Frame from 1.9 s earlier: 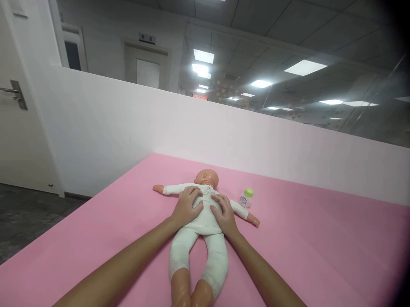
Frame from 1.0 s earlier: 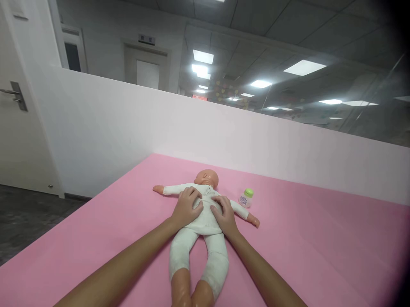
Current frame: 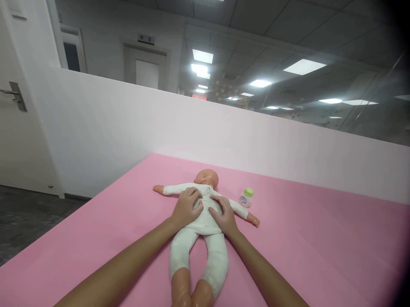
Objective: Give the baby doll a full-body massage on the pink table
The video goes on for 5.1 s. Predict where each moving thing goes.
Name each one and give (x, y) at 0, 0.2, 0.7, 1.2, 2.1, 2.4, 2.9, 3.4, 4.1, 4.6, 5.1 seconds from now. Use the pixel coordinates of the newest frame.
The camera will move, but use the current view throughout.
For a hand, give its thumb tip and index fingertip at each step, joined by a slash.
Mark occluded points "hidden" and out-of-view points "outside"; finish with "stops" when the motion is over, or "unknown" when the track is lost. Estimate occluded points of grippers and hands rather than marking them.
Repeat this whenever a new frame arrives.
right hand: (211, 207)/(211, 198) (211, 208)/(211, 201) (210, 207)/(211, 199) (210, 207)/(211, 203) (213, 205)/(215, 209) (214, 206)/(213, 201) (213, 206)/(215, 208) (214, 205)/(212, 199) (215, 205)/(214, 203) (215, 205)/(212, 200) (216, 205)/(216, 208)

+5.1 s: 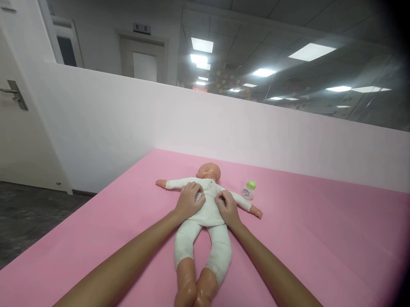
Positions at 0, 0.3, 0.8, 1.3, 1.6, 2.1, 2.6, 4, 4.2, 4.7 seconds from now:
right hand: (218, 198)/(218, 201) (217, 198)/(215, 193) (218, 198)/(215, 196) (219, 198)/(217, 195) (218, 198)/(215, 193) (218, 198)/(215, 196) (218, 198)/(215, 194) stops

